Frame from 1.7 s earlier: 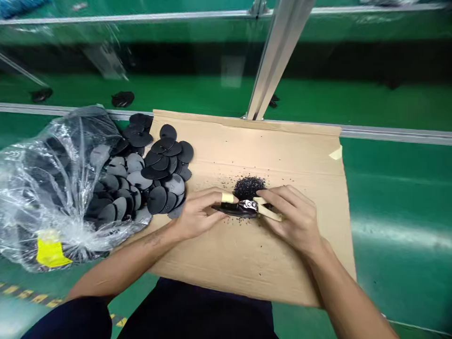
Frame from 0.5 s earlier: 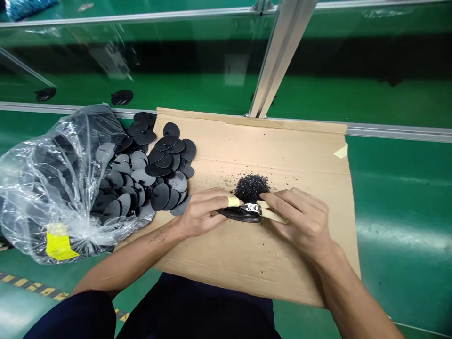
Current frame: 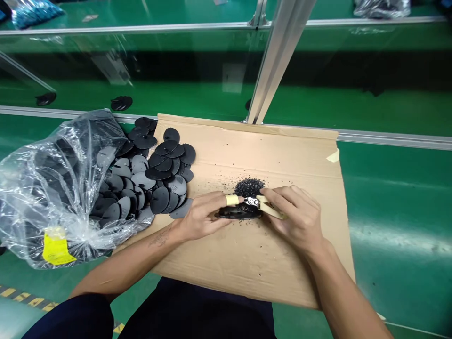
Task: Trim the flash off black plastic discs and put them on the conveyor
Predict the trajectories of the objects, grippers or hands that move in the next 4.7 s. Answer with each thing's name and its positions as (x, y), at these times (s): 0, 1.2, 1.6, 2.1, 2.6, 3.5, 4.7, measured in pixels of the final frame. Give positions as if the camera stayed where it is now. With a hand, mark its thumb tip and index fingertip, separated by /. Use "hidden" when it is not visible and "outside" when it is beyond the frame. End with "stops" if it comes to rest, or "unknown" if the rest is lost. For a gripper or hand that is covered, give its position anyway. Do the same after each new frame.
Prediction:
yellow-handled flush cutters: (264, 205) (299, 177) (300, 175) (300, 178) (300, 179) stops
stack of black plastic discs: (239, 212) (226, 185) hidden (225, 89) (199, 89) stops
stack of black plastic discs: (249, 105) (249, 105) (249, 105) (249, 105) (248, 109) (257, 219) (265, 218)
left hand: (237, 216)/(244, 198) (201, 166)/(225, 171) (191, 91)/(198, 98) (207, 100)/(203, 95) (253, 109)/(251, 101) (250, 211)/(250, 206) (251, 219)/(257, 214)
right hand: (263, 197)/(260, 192) (292, 176)/(300, 168) (302, 178)/(303, 168) (305, 177)/(307, 172) (300, 176)/(303, 172) (259, 218)/(249, 203) (266, 213)/(260, 209)

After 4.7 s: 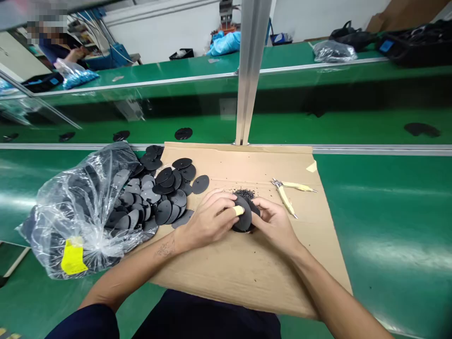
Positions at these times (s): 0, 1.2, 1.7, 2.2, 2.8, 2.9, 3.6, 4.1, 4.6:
yellow-handled flush cutters: (287, 191) (287, 191) (287, 191) (287, 191) (287, 191) (287, 191) (287, 191) (283, 190) (254, 215)
stack of black plastic discs: (244, 214) (232, 214) (229, 215) (231, 215) (224, 217) (224, 218) (226, 218) (218, 207) (222, 210)
left hand: (237, 218)/(241, 213) (226, 211)/(232, 196) (228, 212)/(232, 197) (230, 213)/(232, 203) (230, 221)/(235, 210) (228, 221)/(231, 211) (230, 224)/(235, 211) (228, 213)/(231, 201) (228, 215)/(231, 203)
right hand: (243, 209)/(244, 210) (232, 212)/(235, 215) (231, 212)/(236, 216) (235, 213)/(237, 216) (233, 221)/(228, 218) (234, 221)/(225, 217) (235, 222)/(226, 216) (273, 192)/(277, 181) (242, 214)/(237, 202)

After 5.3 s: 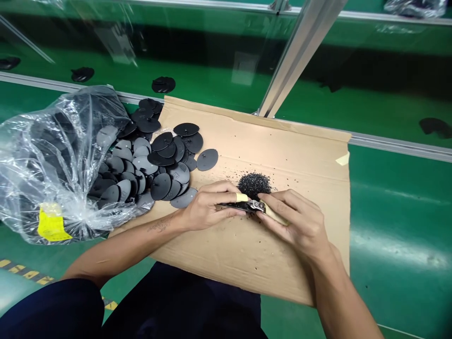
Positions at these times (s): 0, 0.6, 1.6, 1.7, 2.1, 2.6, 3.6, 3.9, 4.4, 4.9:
yellow-handled flush cutters: (268, 210) (271, 202) (261, 218) (263, 220) (281, 202) (269, 210) (267, 212) (270, 210) (269, 202) (292, 185)
stack of black plastic discs: (237, 206) (240, 205) (237, 205) (241, 205) (242, 202) (241, 212) (242, 213) (242, 210) (242, 205) (238, 192)
left hand: (246, 214)/(250, 202) (248, 214)/(251, 196) (241, 203)/(250, 198) (235, 198)/(248, 195) (234, 195)/(246, 193) (240, 204)/(248, 203) (245, 211)/(250, 206) (245, 210)/(249, 204) (246, 210)/(251, 199) (242, 193)/(240, 187)
right hand: (257, 209)/(255, 196) (264, 201)/(266, 189) (254, 209)/(252, 204) (253, 210)/(252, 204) (274, 197)/(274, 176) (264, 202)/(263, 192) (266, 201)/(262, 200) (267, 200)/(264, 198) (269, 194)/(267, 189) (281, 182)/(292, 171)

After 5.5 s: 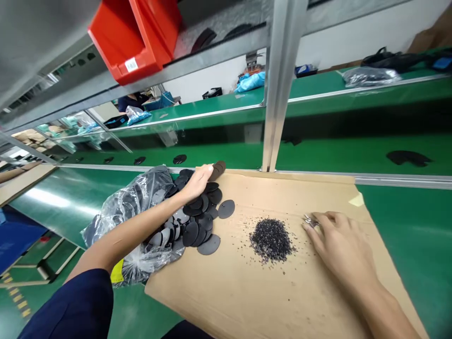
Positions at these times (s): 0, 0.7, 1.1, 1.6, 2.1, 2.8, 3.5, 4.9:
yellow-handled flush cutters: (316, 225) (315, 231) (314, 231) (315, 234) (316, 232) (320, 234) stops
stack of black plastic discs: (216, 170) (228, 165) (226, 164) (217, 163) stops
stack of black plastic discs: (292, 140) (292, 140) (292, 140) (292, 140) (271, 153) (274, 245) (293, 240) (256, 244)
single black plastic disc: (226, 208) (226, 208) (226, 208) (226, 208) (226, 208) (226, 208) (249, 227) hidden
left hand: (214, 164)/(218, 170) (230, 163)/(227, 160) (230, 160)/(228, 158) (275, 156)/(279, 150) (265, 154)/(261, 152) (262, 235)/(262, 237) (243, 228)/(245, 227) (255, 245)/(255, 226)
right hand: (306, 220)/(310, 216) (311, 224)/(313, 222) (312, 224)/(312, 221) (307, 222)/(312, 221) (309, 222)/(312, 222) (275, 243)/(266, 226) (280, 233)/(277, 222) (257, 250)/(260, 244)

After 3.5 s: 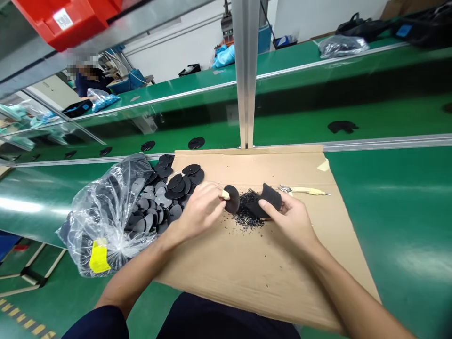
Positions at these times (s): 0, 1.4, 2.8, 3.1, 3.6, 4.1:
stack of black plastic discs: (267, 202) (227, 205) (227, 209) (230, 208) (226, 213) (227, 214)
left hand: (224, 199)/(226, 199) (236, 213)/(236, 197) (237, 217)/(238, 199) (237, 212)/(240, 207) (238, 223)/(243, 210) (234, 224)/(242, 215)
right hand: (257, 198)/(256, 190) (237, 216)/(241, 212) (238, 212)/(244, 219) (242, 213)/(251, 221) (245, 222)/(239, 221) (244, 225)/(236, 221)

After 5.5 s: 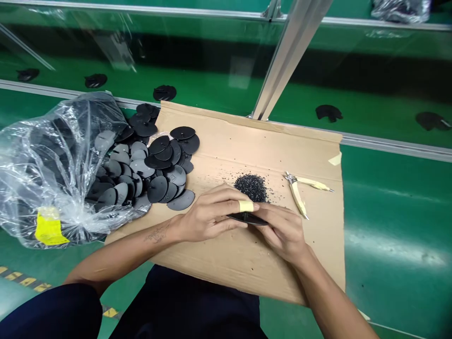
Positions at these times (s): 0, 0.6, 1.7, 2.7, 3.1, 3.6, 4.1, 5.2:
yellow-handled flush cutters: (298, 186) (296, 183) (301, 179) (297, 180) (266, 198) stops
stack of black plastic discs: (247, 218) (229, 188) (237, 192) (240, 206) (236, 197) (236, 195) (238, 195) (234, 194)
left hand: (246, 223)/(259, 207) (232, 182)/(234, 172) (238, 194)/(238, 181) (243, 210)/(244, 199) (238, 201)/(243, 191) (234, 197)/(240, 185) stops
right hand: (251, 216)/(241, 212) (289, 187)/(293, 174) (316, 180)/(278, 159) (309, 183)/(275, 163) (258, 204)/(260, 182) (264, 205)/(264, 184) stops

